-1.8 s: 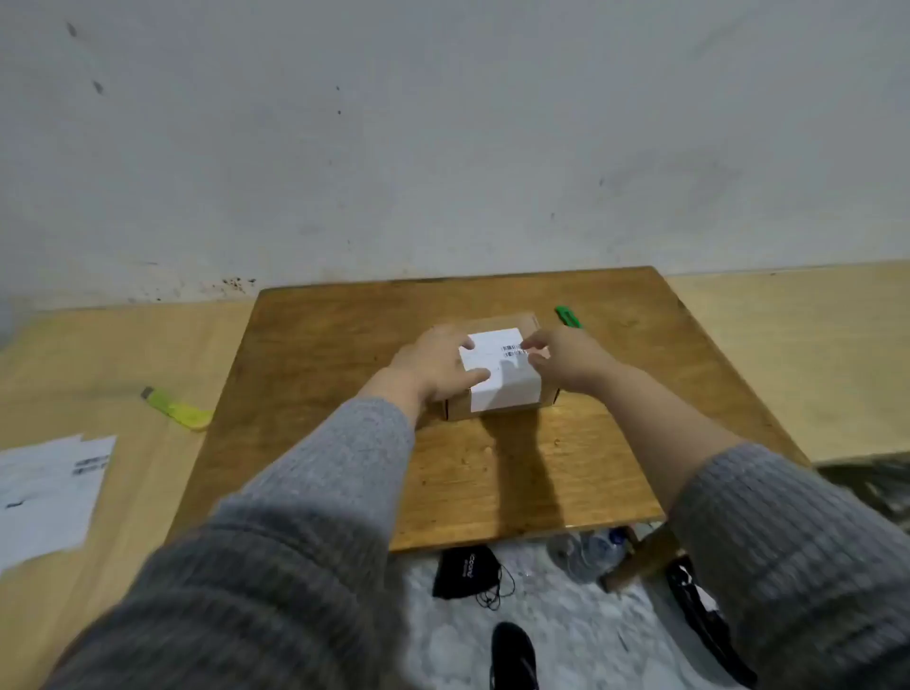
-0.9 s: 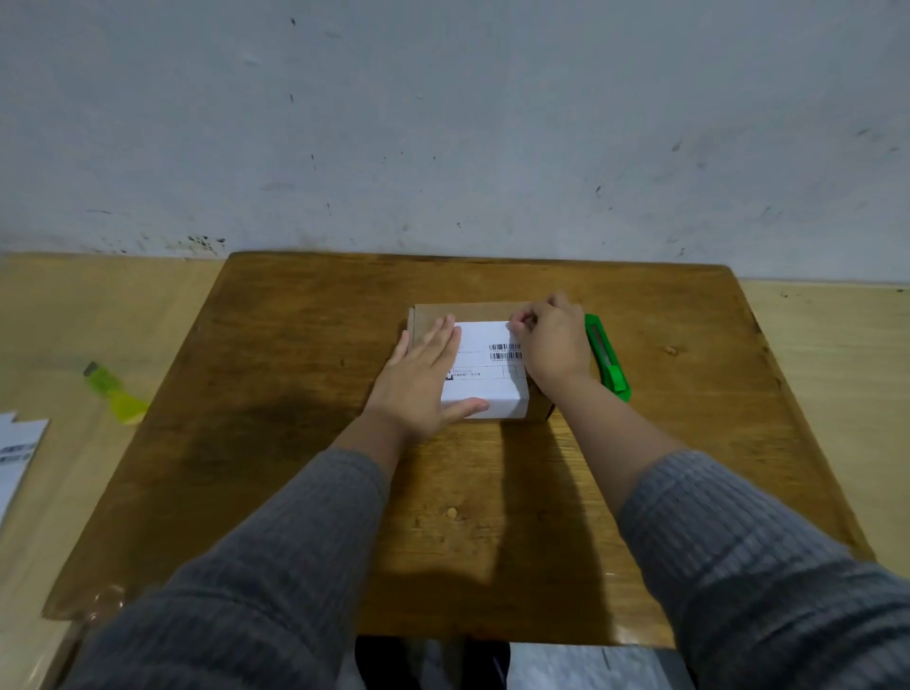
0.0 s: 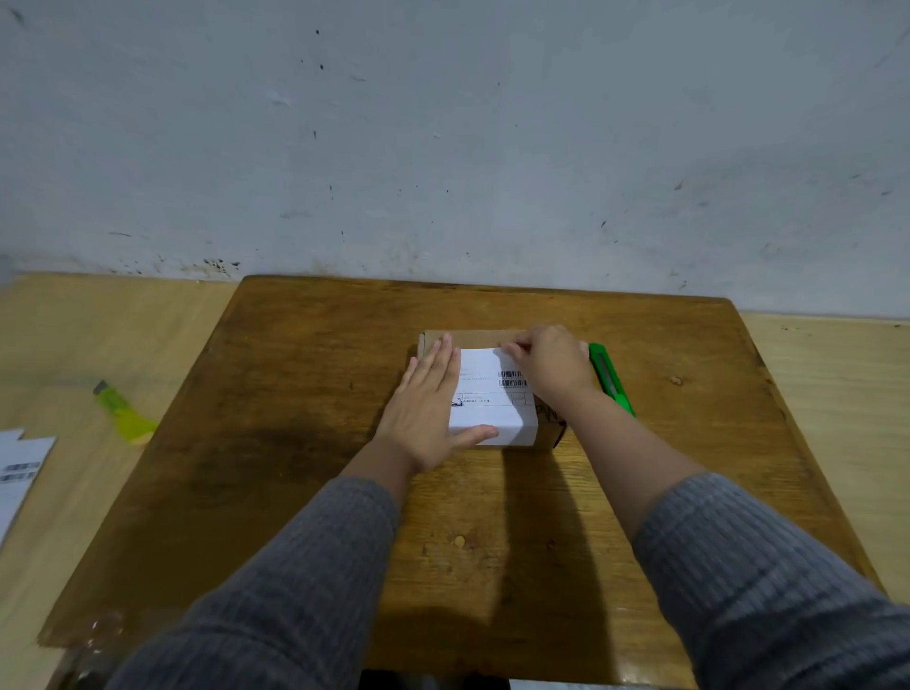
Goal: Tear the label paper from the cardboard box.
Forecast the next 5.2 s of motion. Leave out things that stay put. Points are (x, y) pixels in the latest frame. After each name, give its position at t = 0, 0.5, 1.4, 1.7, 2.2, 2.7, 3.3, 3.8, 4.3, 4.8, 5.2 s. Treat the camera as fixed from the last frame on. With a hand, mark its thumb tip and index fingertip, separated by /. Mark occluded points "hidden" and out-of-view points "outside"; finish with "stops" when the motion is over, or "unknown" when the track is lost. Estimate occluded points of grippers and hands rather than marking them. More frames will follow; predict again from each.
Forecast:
white shipping label: (492, 394) (492, 397) (487, 400) (485, 404) (484, 411) (494, 397) (488, 398) (496, 406) (499, 395) (492, 401) (500, 399)
small brown cardboard box: (489, 387) (489, 388) (488, 389) (484, 388) (488, 391) (487, 385) (489, 376) (492, 380) (491, 373) stops
left hand: (497, 423)/(456, 338) (497, 423)/(453, 339) (478, 436)/(437, 332) (467, 431)/(435, 340) (467, 433)/(434, 340) (473, 426)/(441, 337) (476, 414)/(450, 338) (475, 416)/(454, 340) (469, 408)/(463, 344) (464, 389)/(459, 340) (464, 383)/(460, 340)
right hand: (505, 338)/(504, 343) (497, 359)/(498, 364) (467, 355)/(468, 353) (468, 357)/(467, 360) (491, 379)/(485, 376) (496, 333)/(500, 345) (498, 364)/(501, 365) (520, 374)/(521, 376) (488, 349)/(493, 340) (495, 380)/(493, 380) (515, 385)/(504, 376)

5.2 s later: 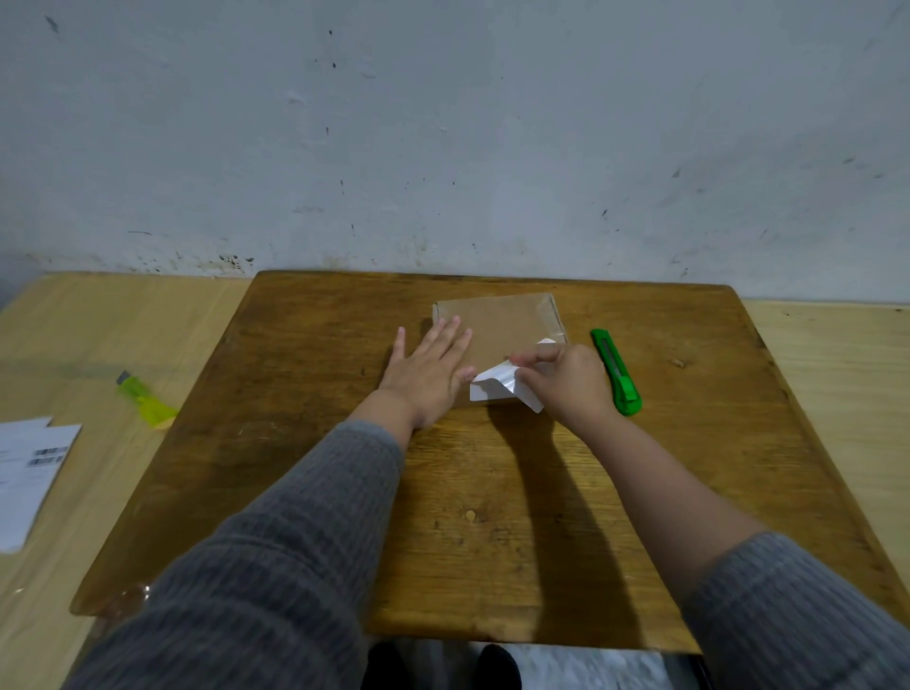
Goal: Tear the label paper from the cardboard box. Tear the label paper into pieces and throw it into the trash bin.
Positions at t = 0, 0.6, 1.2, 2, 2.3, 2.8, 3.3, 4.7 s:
white shipping label: (508, 381) (511, 380) (519, 397) (538, 380) (516, 392) (558, 391) (628, 280) outside
left hand: (472, 365)/(468, 324) (492, 346)/(492, 310) (493, 347)/(493, 312) (500, 374)/(501, 324) (499, 367)/(505, 325) (501, 366)/(514, 331) (586, 253)/(577, 218) outside
right hand: (521, 365)/(511, 356) (525, 358)/(522, 350) (540, 392)/(539, 385) (581, 332)/(586, 313) (519, 369)/(519, 357) (585, 372)/(584, 366) (670, 291)/(661, 274) outside

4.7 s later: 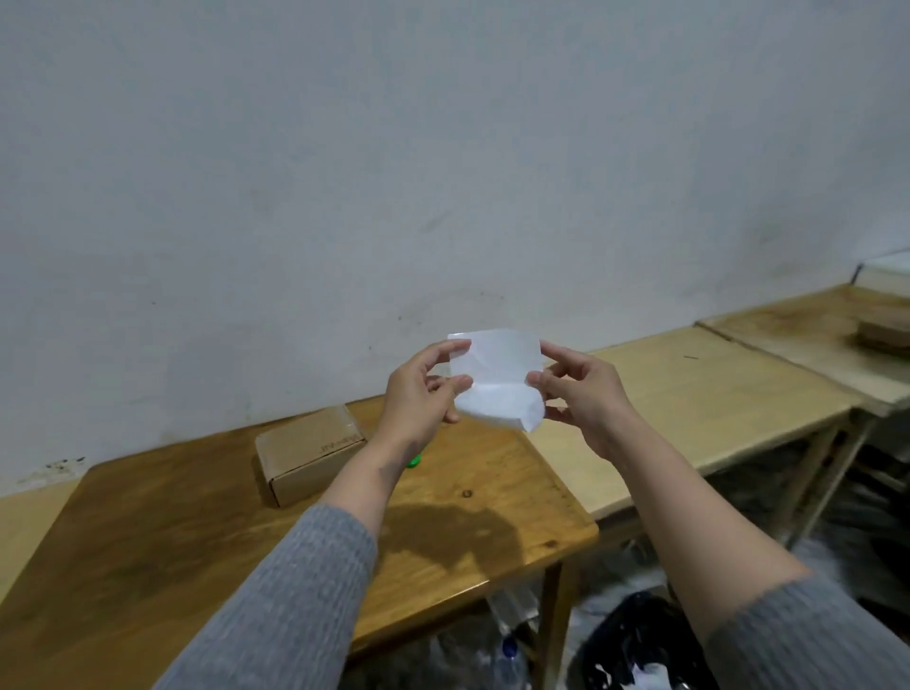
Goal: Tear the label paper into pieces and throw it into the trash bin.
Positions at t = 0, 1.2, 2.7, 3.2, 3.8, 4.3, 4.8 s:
white shipping label: (496, 377) (578, 379) (615, 345) (621, 357) (623, 355) (654, 383) (657, 376)
left hand: (468, 376)/(470, 340) (558, 357)/(556, 347) (588, 329)/(601, 320) (592, 338)/(614, 330) (621, 338)/(622, 335) (651, 355)/(653, 361) (667, 350)/(666, 360)
right hand: (528, 380)/(529, 344) (615, 367)/(589, 357) (661, 333)/(633, 322) (630, 333)/(617, 340) (634, 340)/(625, 340) (653, 361)/(653, 362) (680, 361)/(678, 364)

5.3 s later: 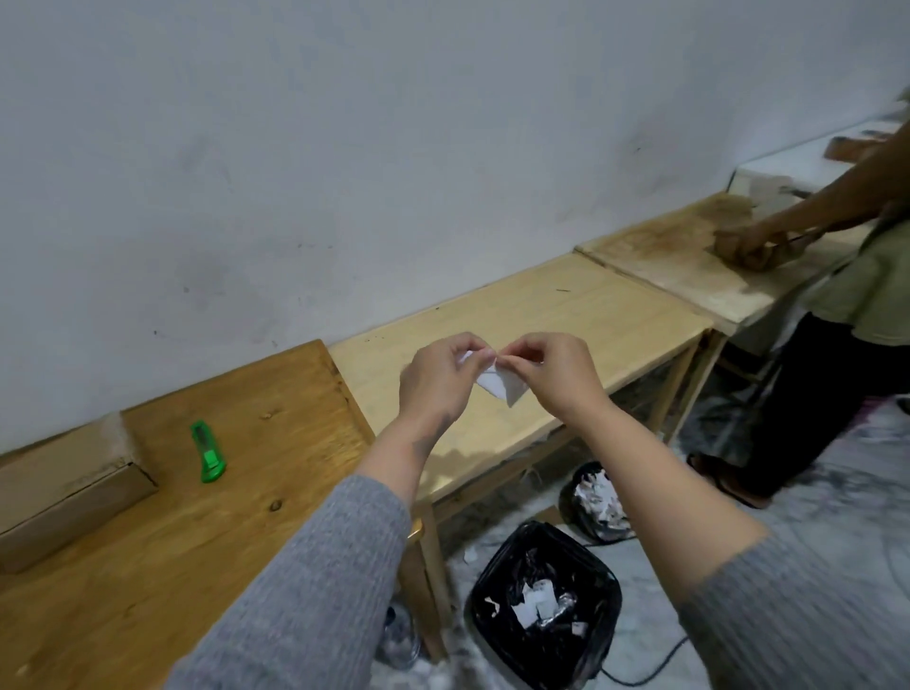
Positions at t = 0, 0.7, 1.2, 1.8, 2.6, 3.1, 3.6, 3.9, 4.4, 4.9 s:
white shipping label: (499, 378) (525, 394) (543, 359) (562, 354) (541, 326) (554, 350) (581, 379) (589, 389) (592, 405) (579, 407)
left hand: (489, 344)/(492, 358) (524, 368)/(531, 380) (473, 360)/(484, 363) (551, 332)/(552, 334) (527, 327)/(531, 315) (544, 342)/(542, 335) (563, 367)/(575, 367) (575, 373)/(587, 375) (574, 385)/(582, 389) (562, 390)/(572, 399)
right hand: (500, 354)/(499, 355) (545, 377)/(549, 385) (589, 331)/(589, 334) (579, 349)/(579, 345) (551, 321)/(541, 304) (554, 342)/(551, 338) (579, 363)/(572, 347) (585, 372)/(584, 375) (584, 386)/(583, 387) (587, 389)/(583, 394)

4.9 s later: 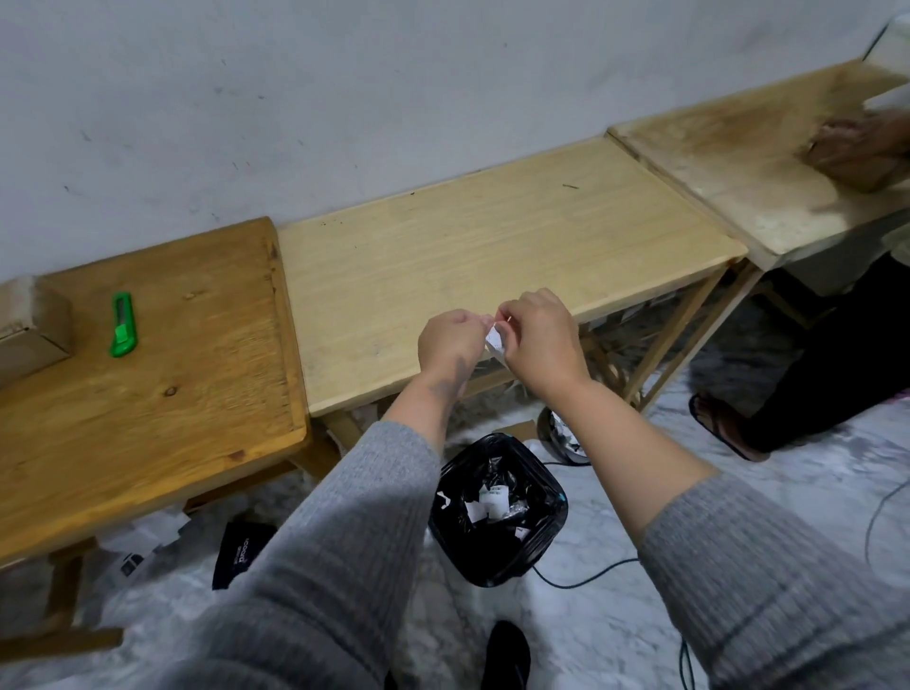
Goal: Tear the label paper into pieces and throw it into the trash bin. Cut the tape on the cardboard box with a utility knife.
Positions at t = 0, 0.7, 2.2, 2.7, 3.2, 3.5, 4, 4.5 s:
white shipping label: (495, 340) (528, 417) hidden hidden hidden hidden hidden hidden
green utility knife: (122, 324) (122, 324) (122, 324) (122, 324) (122, 324) (122, 324) (114, 312) (46, 284)
left hand: (483, 316)/(490, 329) (521, 405)/(525, 404) (482, 412)/(498, 416) (203, 336)/(238, 333) outside outside (20, 343)/outside outside
right hand: (507, 320)/(502, 325) (542, 404)/(532, 401) (507, 416)/(494, 419) (248, 325)/(243, 327) outside (40, 324)/(44, 324) (111, 329)/(129, 306) (32, 298)/(58, 259)

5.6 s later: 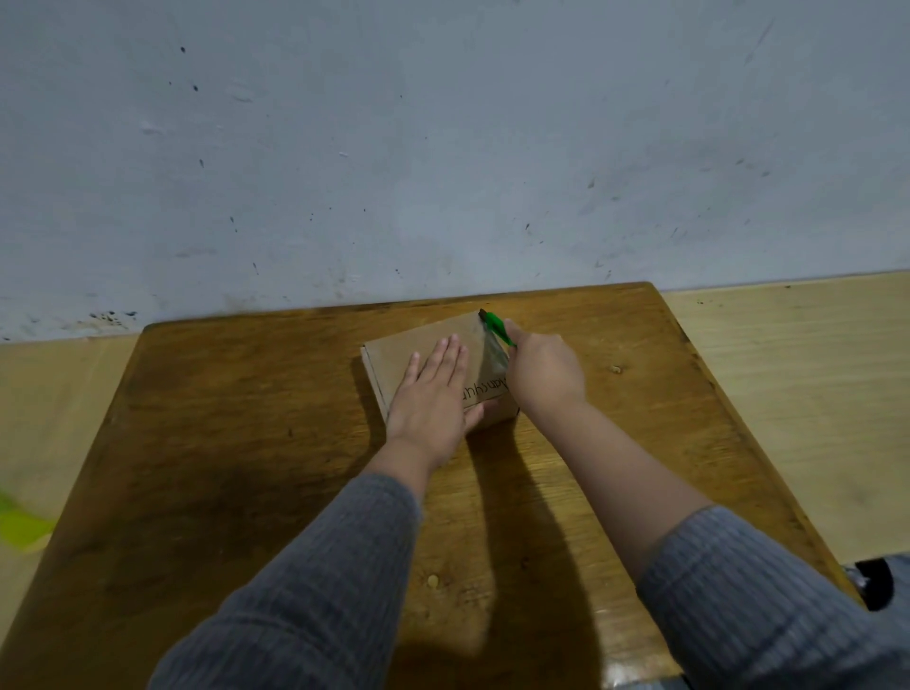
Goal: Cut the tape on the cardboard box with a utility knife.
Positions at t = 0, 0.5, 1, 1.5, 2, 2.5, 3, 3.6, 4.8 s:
small brown cardboard box: (441, 377) (439, 374) (441, 366) (443, 369) (436, 377) (417, 387) (411, 384) (414, 407) (415, 408)
green utility knife: (500, 331) (513, 357) (543, 405) (555, 377) (520, 318) (466, 304) (489, 338) (446, 326) (409, 339)
left hand: (482, 395)/(462, 338) (485, 392)/(461, 338) (494, 398)/(462, 341) (490, 402)/(465, 341) (491, 390)/(456, 346) (483, 391)/(433, 351) (422, 367)/(364, 359) (413, 397)/(358, 357) (439, 389)/(353, 364)
right hand: (515, 351)/(511, 310) (526, 375)/(518, 341) (558, 420)/(553, 382) (562, 381)/(566, 364) (527, 328)/(522, 309) (475, 314)/(462, 299) (501, 347)/(486, 335) (461, 342)/(439, 302) (435, 325)/(403, 314)

